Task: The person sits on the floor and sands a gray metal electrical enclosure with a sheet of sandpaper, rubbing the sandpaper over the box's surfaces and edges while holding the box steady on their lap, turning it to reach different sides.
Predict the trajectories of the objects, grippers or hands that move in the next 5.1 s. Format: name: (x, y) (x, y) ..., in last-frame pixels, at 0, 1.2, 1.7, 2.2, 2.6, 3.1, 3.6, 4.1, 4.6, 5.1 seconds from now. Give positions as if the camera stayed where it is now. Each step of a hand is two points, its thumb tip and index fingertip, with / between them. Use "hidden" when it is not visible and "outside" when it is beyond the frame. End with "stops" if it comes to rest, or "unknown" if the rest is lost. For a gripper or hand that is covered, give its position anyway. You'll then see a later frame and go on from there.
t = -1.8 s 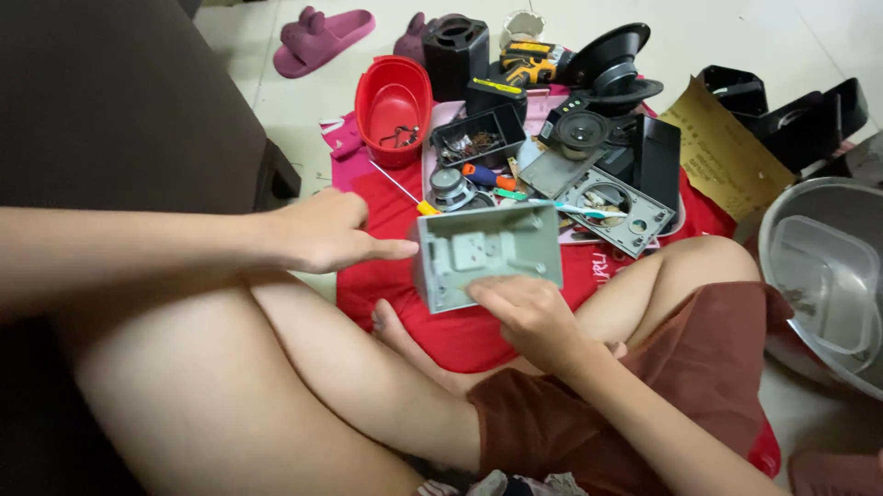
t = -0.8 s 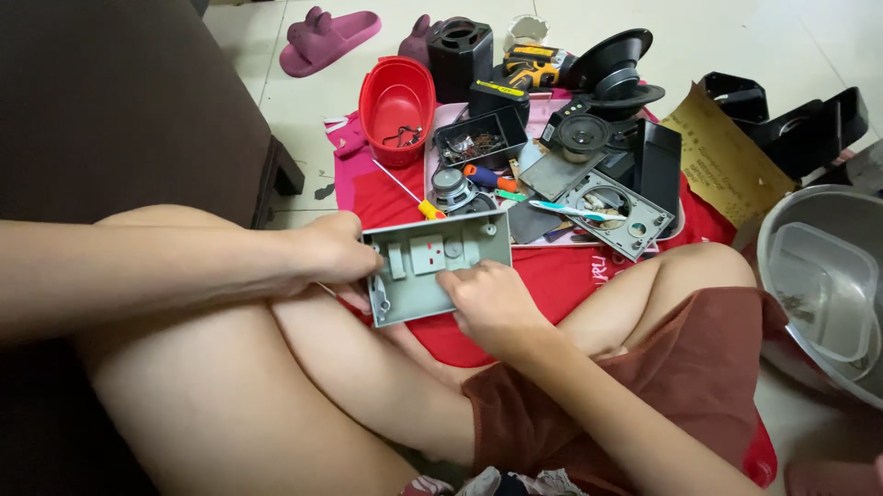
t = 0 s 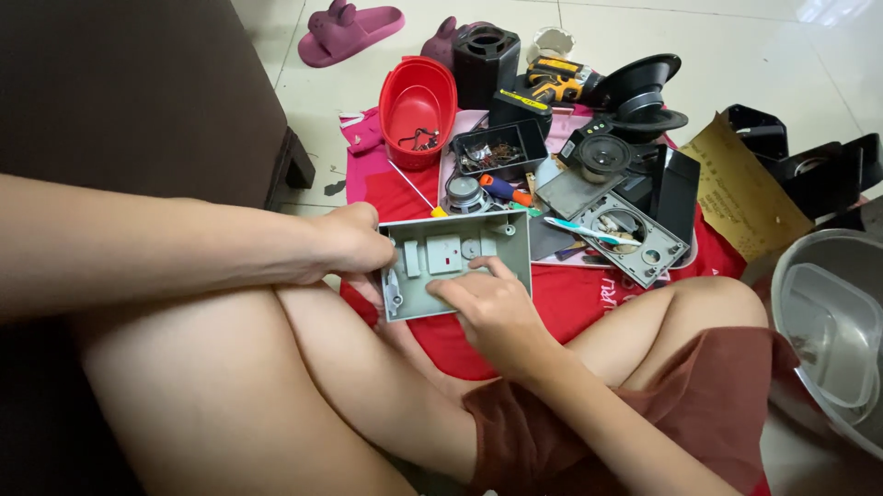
gray open enclosure box: (454, 263) (455, 246) (450, 251) (461, 248) (464, 248) (447, 237) (420, 241) (416, 244) (453, 229) (443, 227)
small folded piece of sandpaper: hidden (452, 288) (433, 281) hidden hidden hidden (425, 266) (428, 271) (437, 266) (444, 261)
left hand: (384, 266)/(384, 257) (385, 249)/(383, 251) (391, 251)/(382, 259) (323, 255)/(305, 270) (384, 227)/(380, 175) (423, 243)/(396, 243) (419, 212)/(403, 232) (377, 255)/(359, 261) (480, 214)/(421, 209) (455, 219)/(405, 212)
right hand: (461, 298)/(431, 286) (475, 285)/(440, 276) (467, 285)/(431, 281) (475, 288)/(437, 281) (476, 282)/(439, 280) (471, 272)/(423, 269) (460, 295)/(429, 264) (465, 295)/(436, 269) (499, 271)/(446, 262) (470, 268)/(444, 258)

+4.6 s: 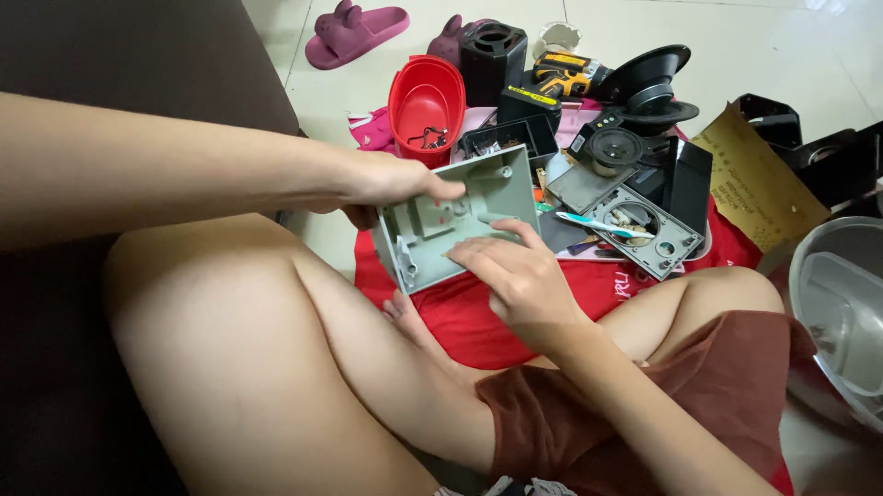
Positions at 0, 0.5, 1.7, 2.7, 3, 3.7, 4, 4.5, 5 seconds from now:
gray open enclosure box: (457, 218) (446, 217) (432, 230) (434, 226) (440, 215) (450, 228) (444, 234) (442, 243) (503, 271)
small folded piece of sandpaper: (441, 255) (448, 250) (440, 260) (440, 265) (452, 264) (442, 266) (448, 296) (498, 268) (518, 292)
left hand: (483, 201)/(425, 200) (458, 208)/(408, 205) (454, 197)/(410, 188) (474, 219)/(429, 209) (474, 207)/(428, 201) (487, 221)/(436, 212) (473, 227)/(436, 221) (484, 232)/(429, 230) (496, 274)/(474, 282)
right hand: (503, 258)/(450, 250) (474, 257)/(448, 247) (470, 260)/(433, 261) (470, 272)/(428, 273) (490, 264)/(446, 272) (466, 278)/(443, 282) (462, 304)/(437, 310) (522, 273)/(495, 266) (512, 293)/(495, 287)

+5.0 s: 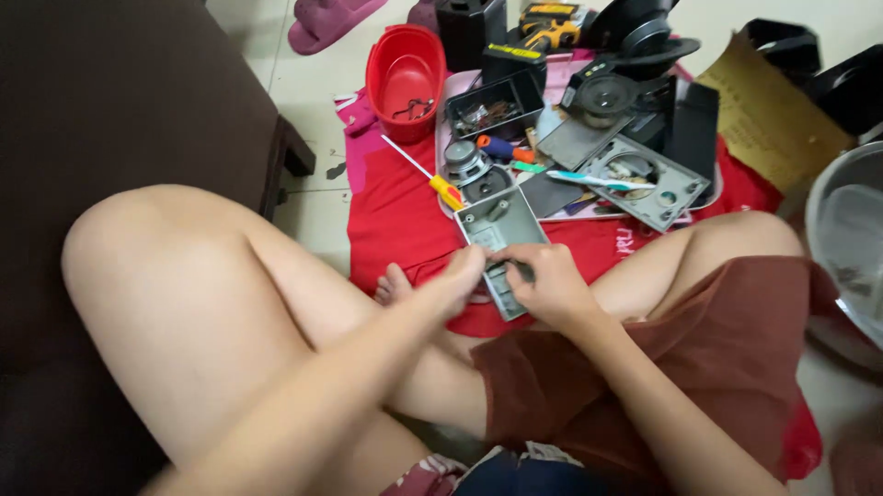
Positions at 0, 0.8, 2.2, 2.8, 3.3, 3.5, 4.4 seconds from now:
gray open enclosure box: (504, 248) (491, 265) (488, 263) stops
small folded piece of sandpaper: (516, 269) (495, 295) stops
left hand: (498, 252)/(478, 262) (478, 272)/(462, 277) (480, 277)/(458, 276) (479, 279)/(463, 275) (478, 281)/(457, 276) (478, 279)/(459, 277) (475, 266)/(459, 274)
right hand: (511, 270)/(493, 265) (491, 300)/(492, 295) (500, 294)/(494, 300) (490, 293)/(493, 299) (484, 298)/(492, 303) (488, 296)/(491, 300) (492, 296)/(492, 296)

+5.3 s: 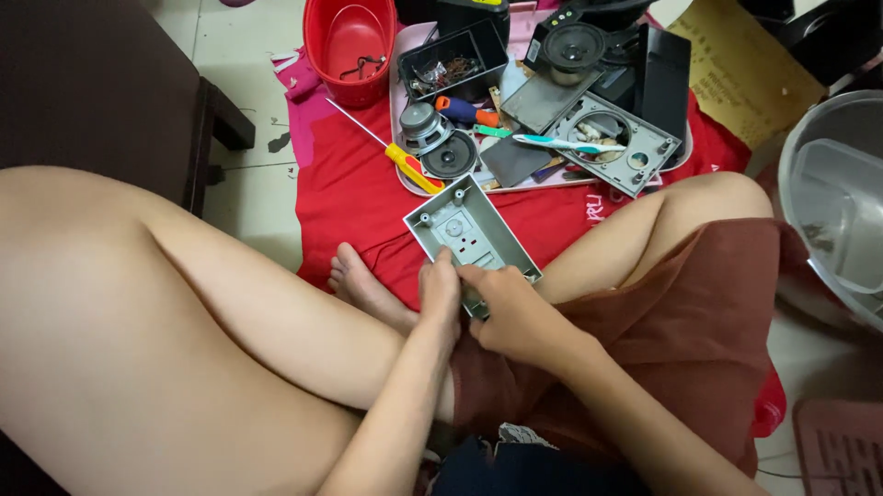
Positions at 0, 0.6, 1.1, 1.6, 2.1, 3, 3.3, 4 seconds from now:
gray open enclosure box: (472, 240) (485, 225) (491, 216) stops
small folded piece of sandpaper: (475, 302) (470, 266) (467, 241) (457, 240) (449, 248) (468, 249) (473, 246) (478, 237)
left hand: (461, 239)/(453, 257) (462, 246)/(472, 241) (418, 226)/(463, 220) (419, 242)/(470, 231) (422, 249)/(469, 236) (418, 245)/(468, 236) (416, 247)/(468, 244) (414, 243)/(469, 236)
right hand: (475, 324)/(453, 287) (510, 241)/(477, 232) (485, 260)/(467, 253) (469, 261)/(466, 256) (447, 271)/(445, 267) (467, 268)/(467, 266) (472, 262)/(472, 258) (481, 250)/(476, 249)

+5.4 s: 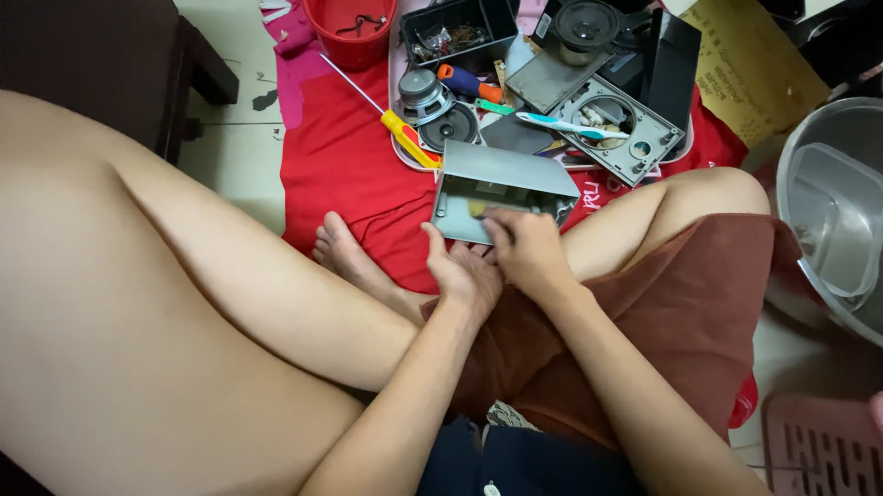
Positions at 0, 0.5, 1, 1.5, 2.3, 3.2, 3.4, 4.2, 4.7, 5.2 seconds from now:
small folded piece of sandpaper: (481, 211) (471, 217) (456, 224) (481, 214) (486, 209) (468, 211) (470, 211) (471, 210) (449, 225) (465, 209)
right hand: (487, 225)/(481, 221) (480, 238)/(471, 231) (463, 241)/(453, 235) (480, 228)/(477, 222) (492, 222)/(486, 220) (475, 230)/(467, 221) (481, 228)/(471, 224) (482, 231)/(473, 222) (461, 239)/(450, 237) (472, 224)/(473, 225)

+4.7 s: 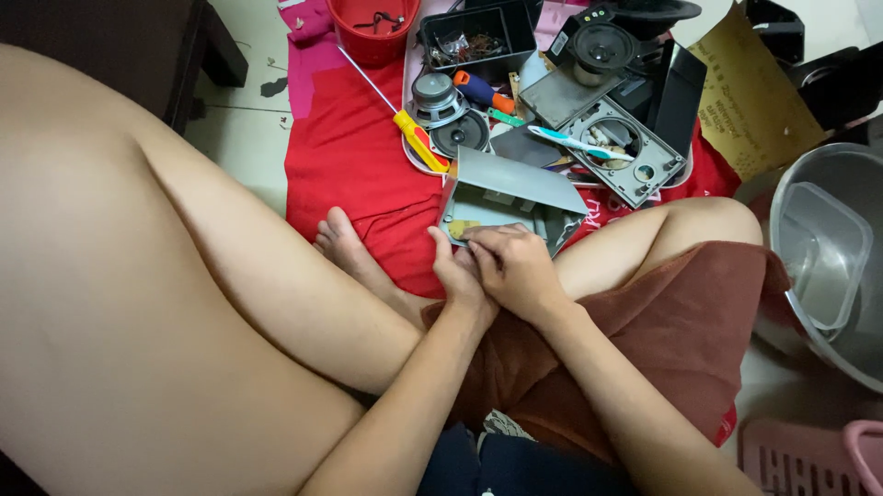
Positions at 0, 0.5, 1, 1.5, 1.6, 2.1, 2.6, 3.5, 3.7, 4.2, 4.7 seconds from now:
small folded piece of sandpaper: (464, 230) (476, 215) (487, 217) (474, 220) (473, 221) (486, 219) (474, 219) (479, 213) (480, 214) (482, 213) (470, 227)
left hand: (426, 231)/(477, 219) (424, 225)/(476, 214) (428, 223)/(482, 217) (430, 234)/(481, 217) (428, 233)/(482, 217) (428, 226)/(484, 216) (428, 226)/(484, 216) (425, 216)/(423, 217) (476, 199)/(421, 179) (471, 210)/(464, 228) (468, 252)/(455, 234)
right hand: (475, 246)/(463, 243) (483, 231)/(483, 232) (493, 232)/(489, 230) (475, 239)/(474, 235) (474, 240)/(475, 233) (482, 235)/(491, 229) (476, 231)/(479, 239) (482, 233)/(484, 228) (482, 230)/(480, 228) (487, 220)/(481, 220) (477, 232)/(474, 234)

